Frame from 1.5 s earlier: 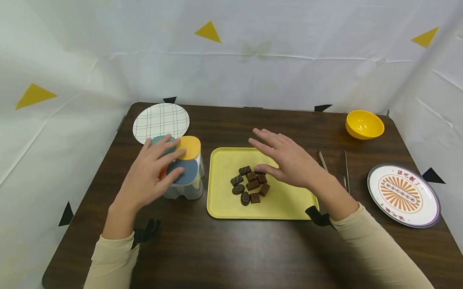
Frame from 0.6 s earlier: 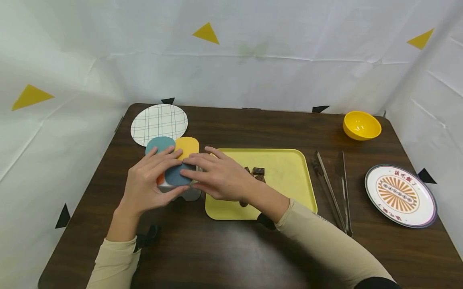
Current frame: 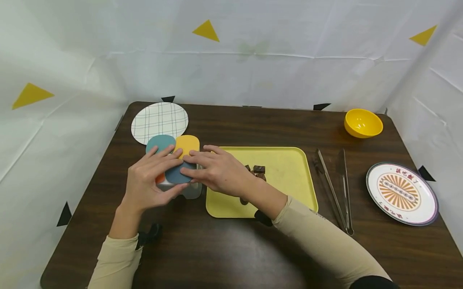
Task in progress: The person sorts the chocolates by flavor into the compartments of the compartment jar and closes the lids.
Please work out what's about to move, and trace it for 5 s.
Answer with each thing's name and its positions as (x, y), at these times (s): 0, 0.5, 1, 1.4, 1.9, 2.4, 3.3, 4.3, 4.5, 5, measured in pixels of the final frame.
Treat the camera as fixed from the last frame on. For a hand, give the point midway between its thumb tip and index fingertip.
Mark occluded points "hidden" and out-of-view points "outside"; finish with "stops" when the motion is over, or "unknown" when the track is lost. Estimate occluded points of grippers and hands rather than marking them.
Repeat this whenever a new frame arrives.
dark blue jar lid: (179, 173) (179, 172) (179, 172) (179, 172) (180, 173) (179, 172) (179, 169) (177, 159) stops
right hand: (191, 176) (191, 176) (191, 175) (193, 173) (193, 174) (193, 174) (194, 168) (195, 157) (196, 158) (202, 163)

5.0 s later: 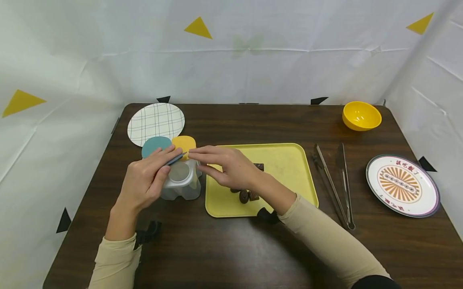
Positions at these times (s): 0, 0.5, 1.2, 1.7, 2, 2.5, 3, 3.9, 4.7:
metal tongs: (339, 185) (339, 185) (339, 185) (338, 183) (339, 183) (340, 184) (326, 182) (302, 188) (302, 185)
right hand: (199, 163) (246, 153) (332, 160) (332, 162) (333, 163) (334, 164) (310, 166) (282, 186) (281, 183)

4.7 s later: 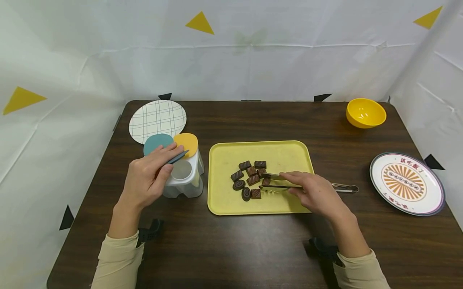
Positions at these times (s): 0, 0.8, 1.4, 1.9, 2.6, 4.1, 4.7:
metal tongs: (305, 184) (288, 174) (254, 169) (232, 167) (229, 168) (279, 167) (290, 179)
brown rectangular chocolate: (265, 182) (246, 174) (208, 171) (187, 169) (183, 169) hidden hidden
right hand: (284, 182) (269, 174) (237, 170) (215, 167) (212, 167) (259, 165) (271, 178)

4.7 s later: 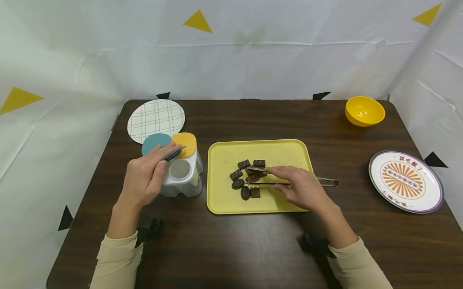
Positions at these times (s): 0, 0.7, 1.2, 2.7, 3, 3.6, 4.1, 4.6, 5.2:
metal tongs: (289, 178) (290, 174) (289, 170) (287, 165) (284, 162) (269, 158) (246, 155) (222, 154) (218, 155)
brown rectangular chocolate: (252, 178) (252, 178) (251, 177) (253, 172) (249, 171) (232, 170) (207, 170) (187, 171) (183, 171)
right hand: (270, 177) (269, 175) (267, 173) (266, 169) (264, 166) (251, 163) (230, 160) (209, 159) (205, 161)

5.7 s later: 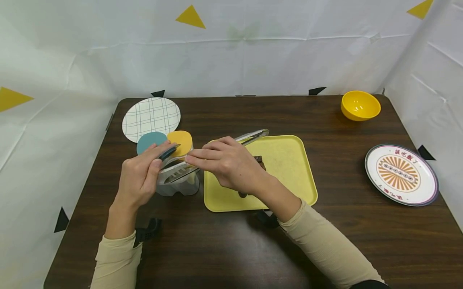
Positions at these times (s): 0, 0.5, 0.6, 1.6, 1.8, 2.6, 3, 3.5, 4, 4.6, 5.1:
metal tongs: (214, 153) (216, 157) (217, 158) (263, 158) (277, 159) (327, 173) (341, 179) (345, 182) (346, 183) stops
right hand: (201, 160) (203, 161) (204, 162) (246, 156) (260, 154) (311, 154) (330, 157) (337, 162) stops

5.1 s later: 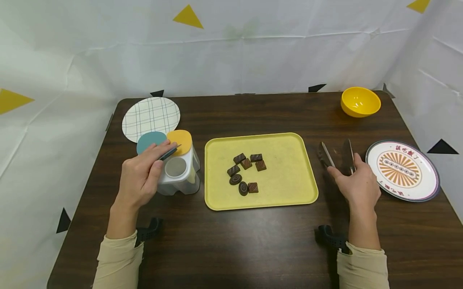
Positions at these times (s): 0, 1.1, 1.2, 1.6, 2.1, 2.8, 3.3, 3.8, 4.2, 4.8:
dark blue jar lid: (168, 153) (170, 156) (171, 156) (170, 159) (172, 164) (171, 168) stops
left hand: (172, 153) (174, 155) (175, 155) (176, 157) (179, 162) stops
right hand: (340, 159) (322, 144) (314, 144) (272, 153) (228, 165) (189, 175) (184, 175) stops

